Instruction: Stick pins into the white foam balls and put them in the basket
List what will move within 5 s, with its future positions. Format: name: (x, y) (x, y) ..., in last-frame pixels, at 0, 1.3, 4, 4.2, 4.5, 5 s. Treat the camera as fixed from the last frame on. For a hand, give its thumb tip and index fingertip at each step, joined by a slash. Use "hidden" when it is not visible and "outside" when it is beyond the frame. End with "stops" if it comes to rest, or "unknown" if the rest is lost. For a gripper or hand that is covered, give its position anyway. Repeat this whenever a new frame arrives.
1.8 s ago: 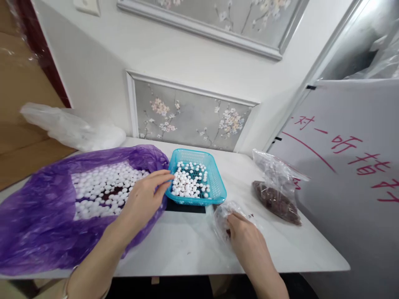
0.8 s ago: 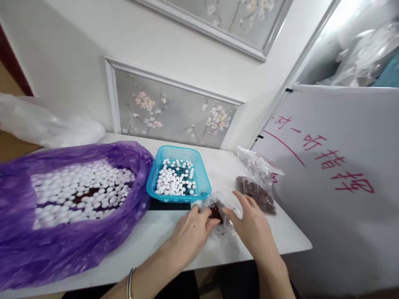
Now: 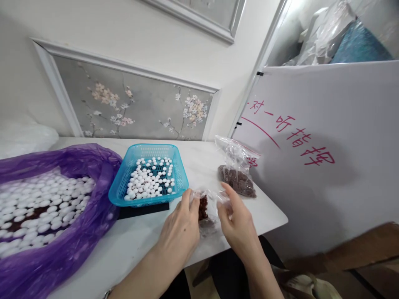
small open clear bag of brown pins: (207, 211) (200, 213) (197, 216) stops
left hand: (188, 216)/(201, 195) (196, 227)/(197, 208) (111, 268)/(129, 262) unknown
right hand: (223, 202)/(222, 184) (216, 216)/(201, 196) outside outside (202, 209)/(199, 214) (197, 211)/(195, 214)

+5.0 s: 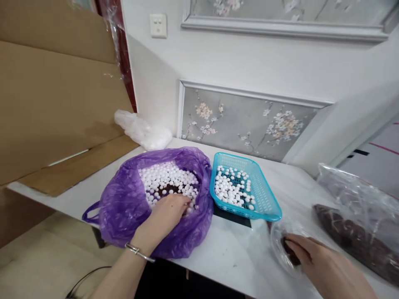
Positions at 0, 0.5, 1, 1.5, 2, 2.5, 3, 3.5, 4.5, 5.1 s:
white foam ball: hidden (206, 210) (241, 225) (238, 229) (238, 229) (238, 231) (238, 235) (238, 237) (236, 240) (237, 236)
small brown pin: hidden (296, 237) (248, 228) (243, 238) (243, 238) (242, 237) (241, 235) hidden hidden (237, 236)
right hand: (292, 241)/(285, 243) (301, 242)/(296, 235) (254, 230)/(250, 229) (245, 239)/(248, 239) (243, 240)/(246, 243) (243, 238)/(243, 243) (244, 237)/(242, 245) (247, 238)/(244, 242) (246, 236)/(243, 247) (243, 241)/(237, 228)

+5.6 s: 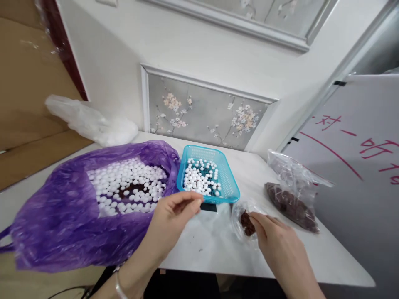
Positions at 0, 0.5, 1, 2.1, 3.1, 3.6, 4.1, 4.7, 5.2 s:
white foam ball: hidden hidden hidden (194, 227) (196, 233) (196, 236) (197, 231) (208, 206) hidden
small brown pin: hidden hidden hidden (208, 240) (201, 234) (201, 234) hidden hidden hidden
left hand: (199, 200)/(203, 201) (166, 175)/(177, 168) (150, 200)/(162, 199) (196, 228)/(195, 225) (200, 237)/(196, 233) (200, 237)/(196, 233) (202, 232)/(200, 232) (209, 205)/(212, 205) (155, 188)/(164, 187)
right hand: (253, 219)/(246, 217) (246, 221)/(242, 227) (255, 221)/(249, 222) (215, 236)/(211, 243) (207, 232)/(203, 243) (203, 229)/(205, 235) (213, 226)/(205, 228) (233, 219)/(226, 218) (246, 224)/(238, 227)

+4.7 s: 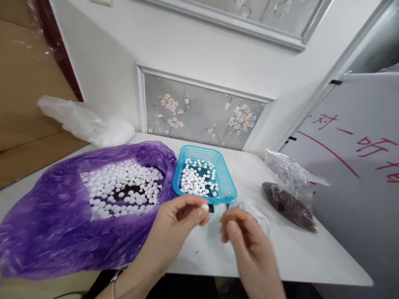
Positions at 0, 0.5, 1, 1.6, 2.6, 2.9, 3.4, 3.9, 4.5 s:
white foam ball: hidden hidden hidden (200, 224) (196, 238) (198, 240) (197, 245) (199, 248) (198, 243)
small brown pin: hidden hidden hidden (241, 218) (203, 245) (203, 247) (203, 246) hidden hidden
left hand: (206, 207)/(208, 207) (151, 190)/(161, 189) (139, 201)/(145, 204) (201, 224)/(202, 219) (202, 241)/(203, 241) (201, 245)/(203, 240) (199, 247)/(203, 244) (201, 250)/(206, 251) (201, 243)/(204, 244)
right hand: (229, 221)/(223, 220) (244, 225)/(237, 228) (246, 220)/(240, 223) (248, 220)/(244, 220) (206, 248)/(210, 246) (206, 248)/(211, 249) (204, 248)/(209, 249) (203, 249)/(206, 249) (209, 251)/(202, 235)

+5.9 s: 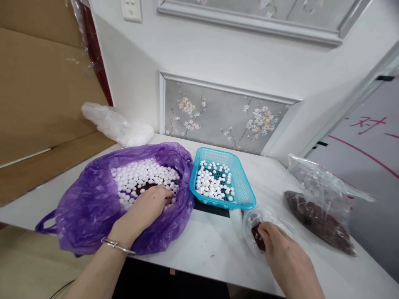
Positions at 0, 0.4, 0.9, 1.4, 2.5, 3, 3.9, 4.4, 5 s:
white foam ball: hidden hidden (207, 218) (213, 228) (215, 232) (216, 236) (220, 245) (223, 246) (220, 234)
small brown pin: hidden hidden (245, 228) (224, 231) (222, 239) (221, 239) hidden hidden hidden
left hand: (167, 199)/(175, 204) (169, 195)/(175, 196) (212, 219)/(213, 214) (218, 226)/(219, 229) (219, 228)/(222, 233) (219, 233)/(220, 234) (225, 240)/(226, 245) (224, 243)/(225, 245) (221, 228)/(221, 240)
right hand: (264, 231)/(260, 237) (268, 222)/(267, 227) (250, 228)/(243, 227) (234, 233)/(229, 222) (226, 243)/(223, 247) (225, 243)/(224, 244) (226, 250)/(227, 241) (229, 246)/(229, 239) (235, 236)/(230, 233)

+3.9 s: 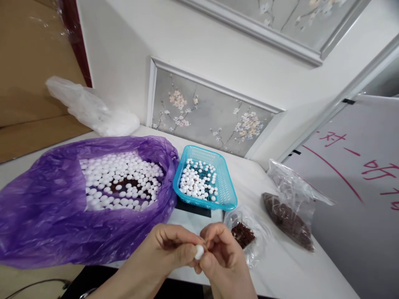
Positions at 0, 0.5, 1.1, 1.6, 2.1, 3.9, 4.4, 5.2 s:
white foam ball: (199, 252) (202, 252) (200, 239) (202, 246) (197, 243) hidden hidden hidden
white foam ball: hidden hidden hidden hidden hidden hidden (171, 205) (198, 229)
left hand: (205, 247)/(205, 251) (204, 249)/(204, 251) (201, 233)/(200, 245) (207, 240)/(202, 260) (204, 237)/(200, 248) (152, 188)/(157, 192) (176, 202)/(177, 205) (202, 226)/(202, 227)
right hand: (205, 257)/(207, 246) (208, 252)/(209, 244) (215, 241)/(211, 237) (209, 243)/(210, 247) (202, 243)/(204, 250) (253, 237)/(241, 233) (242, 231)/(234, 235) (246, 231)/(238, 231)

